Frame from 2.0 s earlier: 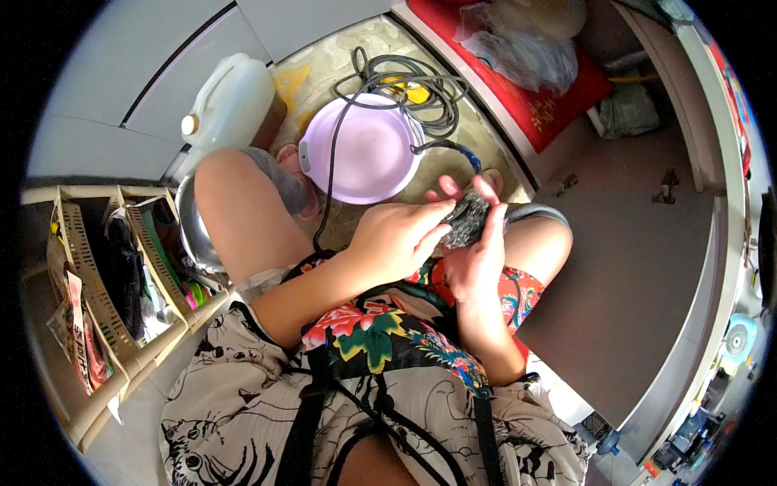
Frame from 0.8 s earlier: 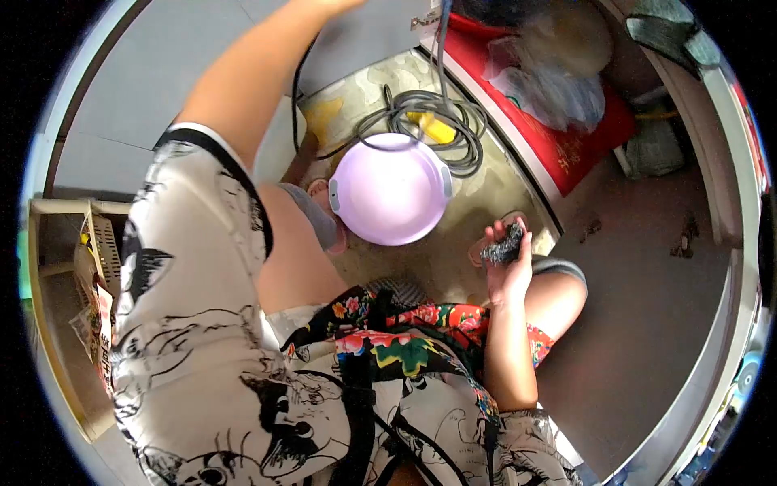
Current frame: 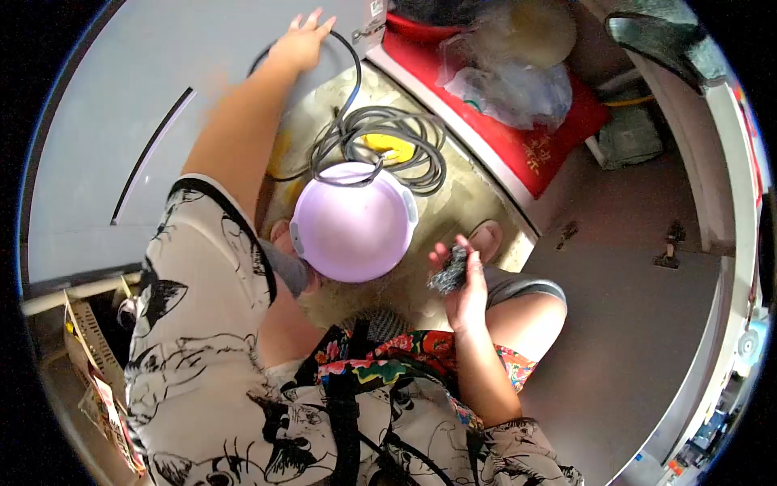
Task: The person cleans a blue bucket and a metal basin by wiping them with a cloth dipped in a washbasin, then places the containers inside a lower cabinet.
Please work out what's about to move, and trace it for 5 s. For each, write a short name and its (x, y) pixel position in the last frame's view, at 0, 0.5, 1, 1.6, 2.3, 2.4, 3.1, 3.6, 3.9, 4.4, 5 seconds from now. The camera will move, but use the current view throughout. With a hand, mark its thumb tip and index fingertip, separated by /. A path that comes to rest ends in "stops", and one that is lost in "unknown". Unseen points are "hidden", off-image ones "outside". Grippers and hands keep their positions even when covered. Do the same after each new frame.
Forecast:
steel wool scrubber: (452, 270) (464, 269) (460, 262) (443, 237) (367, 213) (361, 204) (355, 229) (367, 253) (383, 236) (388, 250) (400, 283)
purple plastic washbasin: (353, 222) (353, 222) (353, 222) (353, 222) (353, 222) (352, 217) (355, 215) (352, 215) (350, 217) (349, 222) (366, 249)
left hand: (322, 39)/(332, 19) (324, 176)/(326, 158) (265, 185)/(271, 178) (300, 190)/(306, 186) (309, 193)/(309, 183) (312, 198)/(314, 189) (325, 212)/(324, 201) (327, 214)/(325, 202) (330, 215)/(327, 203) (331, 215)/(328, 205) (336, 225)/(332, 213)
right hand: (478, 251)/(458, 236) (500, 257)/(469, 234) (494, 259)/(462, 236) (473, 232)/(440, 210) (360, 215)/(362, 204) (354, 210)/(357, 197) (351, 237)/(353, 228) (358, 248)/(363, 242) (379, 231)/(387, 226) (388, 240)/(396, 241) (402, 271)/(409, 271)

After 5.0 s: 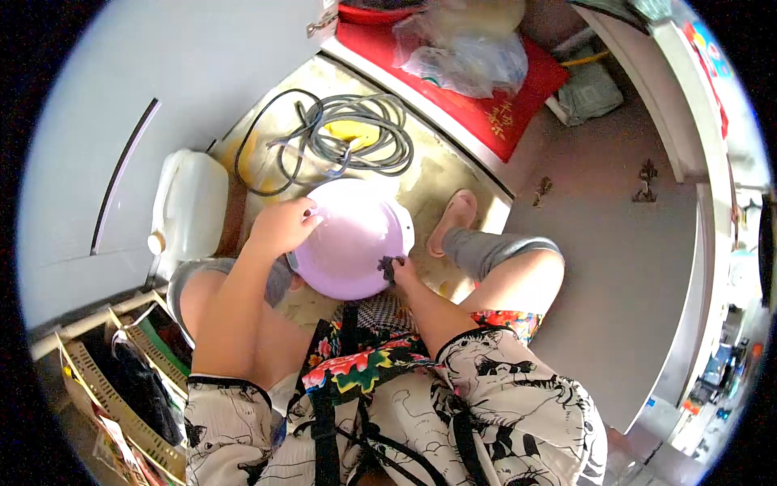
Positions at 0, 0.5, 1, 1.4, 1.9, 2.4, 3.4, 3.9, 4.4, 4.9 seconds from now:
steel wool scrubber: (388, 267) (398, 261) (389, 267) (433, 225) hidden hidden hidden hidden hidden hidden
green striped cloth: (631, 10) (631, 10) (631, 10) (631, 10) (631, 10) outside (390, 147) (446, 114) (530, 112) (417, 141)
left hand: (317, 216)/(311, 205) (327, 220)/(322, 207) (318, 219)/(313, 206) (332, 213)/(326, 198) (319, 220)/(313, 209) (328, 221)/(325, 206) (385, 150)/(391, 136) (413, 201)/(416, 176) (373, 181)/(372, 156) (375, 200)/(376, 171)
right hand: (389, 255)/(396, 253) (397, 251)/(403, 253) (386, 261)/(390, 255) (446, 213)/(446, 208) unknown

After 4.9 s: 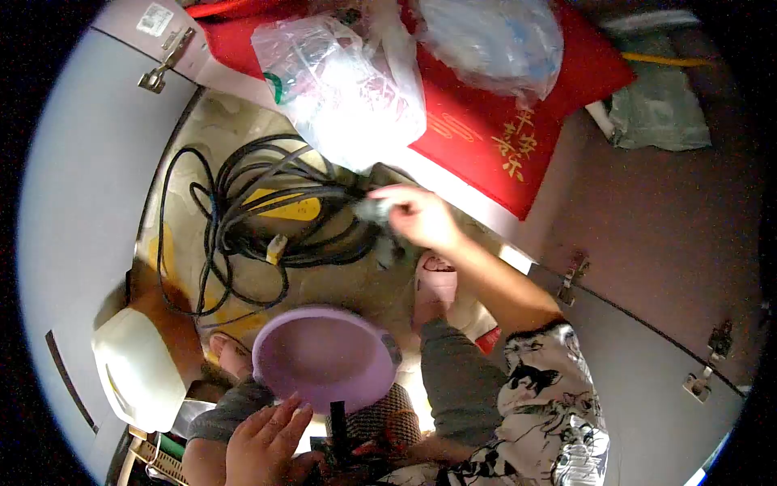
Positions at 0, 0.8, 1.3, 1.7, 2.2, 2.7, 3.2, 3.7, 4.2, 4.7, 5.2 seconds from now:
green striped cloth: (381, 225) (413, 238) (420, 195) (445, 329) hidden outside outside outside (594, 188) (427, 83) (401, 9)
white plastic bag with green print: (346, 91) (346, 91) (361, 88) (374, 225) hidden outside outside hidden hidden hidden hidden
left hand: (316, 457)/(304, 411) (285, 473)/(279, 429) outside/(291, 465) outside outside/(286, 474) outside/(272, 472) outside/(264, 471) outside outside (187, 437)/(184, 397) (174, 388)/(171, 356)
right hand: (426, 200)/(412, 184) (410, 173)/(400, 187) (420, 166)/(414, 167) (465, 319)/(462, 306) unknown

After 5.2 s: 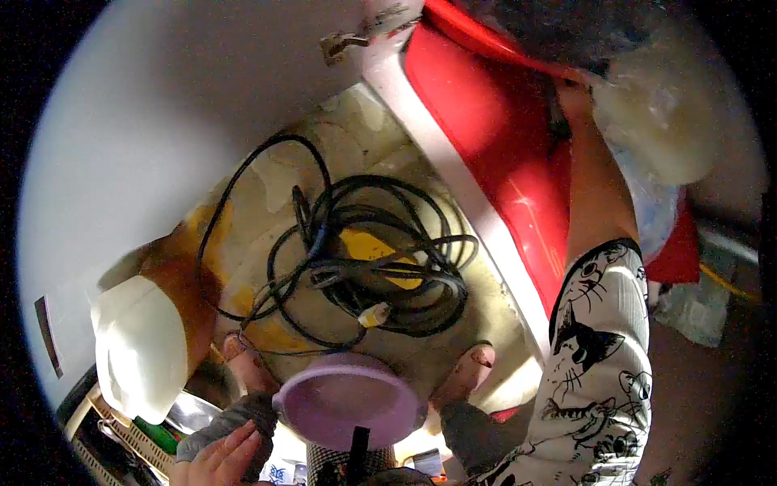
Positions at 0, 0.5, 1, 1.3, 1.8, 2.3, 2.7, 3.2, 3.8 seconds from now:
green striped cloth: (559, 115) (457, 75) (467, 125) (530, 305) (439, 466) (415, 474) (410, 477) outside outside
left hand: (274, 476)/(264, 436) outside/(268, 452) outside outside outside outside outside outside outside
right hand: (553, 69)/(564, 70) (447, 79)/(442, 63) (476, 153)/(464, 128) (516, 326)/(518, 310) (454, 470)/(462, 457) (426, 471)/(435, 461) (429, 481)/(441, 470) outside outside

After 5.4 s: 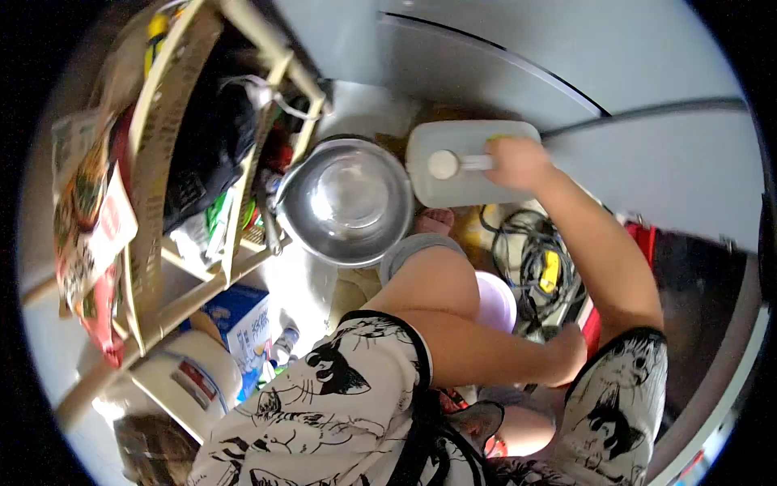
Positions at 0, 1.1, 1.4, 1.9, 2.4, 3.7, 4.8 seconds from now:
green striped cloth: hidden (544, 352) (539, 351) (534, 345) (543, 343) (537, 357) (538, 369)
translucent plastic oil jug: (471, 163) (627, 351) (645, 326) (645, 311) hidden (662, 277) (662, 277)
left hand: (556, 368)/(553, 360) (542, 348)/(547, 342) (534, 345)/(541, 339) (533, 339)/(540, 333) (546, 342)/(558, 335) (553, 357)/(563, 348) (548, 371)/(556, 363)
right hand: (490, 172)/(492, 154) (662, 362)/(659, 361) (679, 342)/(678, 339) (679, 324)/(674, 319) (538, 449)/(548, 443) outside/(457, 483) outside

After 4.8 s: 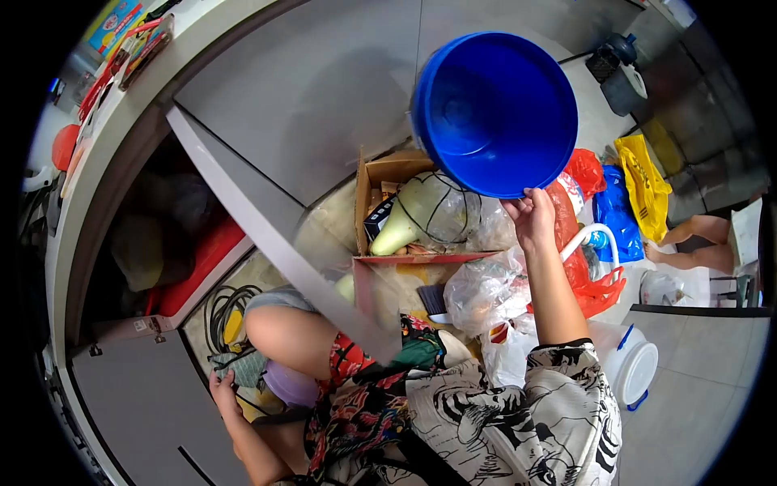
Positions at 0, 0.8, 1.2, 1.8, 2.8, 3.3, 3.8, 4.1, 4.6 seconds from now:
green striped cloth: (239, 368) (252, 377) (252, 376) (268, 413) hidden hidden (243, 429) (246, 434) (247, 449)
blue plastic bucket: (495, 114) (698, 279) hidden (151, 462) (177, 456) (164, 451) (166, 407) (170, 411) (169, 421)
left hand: (229, 369)/(223, 360) (240, 379)/(228, 375) (239, 375)/(226, 368) (255, 405)/(238, 392) (263, 439)/(251, 435) (247, 423)/(235, 417) (226, 436)/(212, 419) (210, 447)/(211, 422) (208, 440)/(202, 425)
right hand: (527, 184)/(524, 182) (645, 287)/(625, 248) outside/(582, 476) (210, 466)/(199, 434) (234, 431)/(223, 417) (223, 429)/(212, 412) (211, 395)/(205, 375) (219, 392)/(213, 375) (205, 388)/(197, 371)

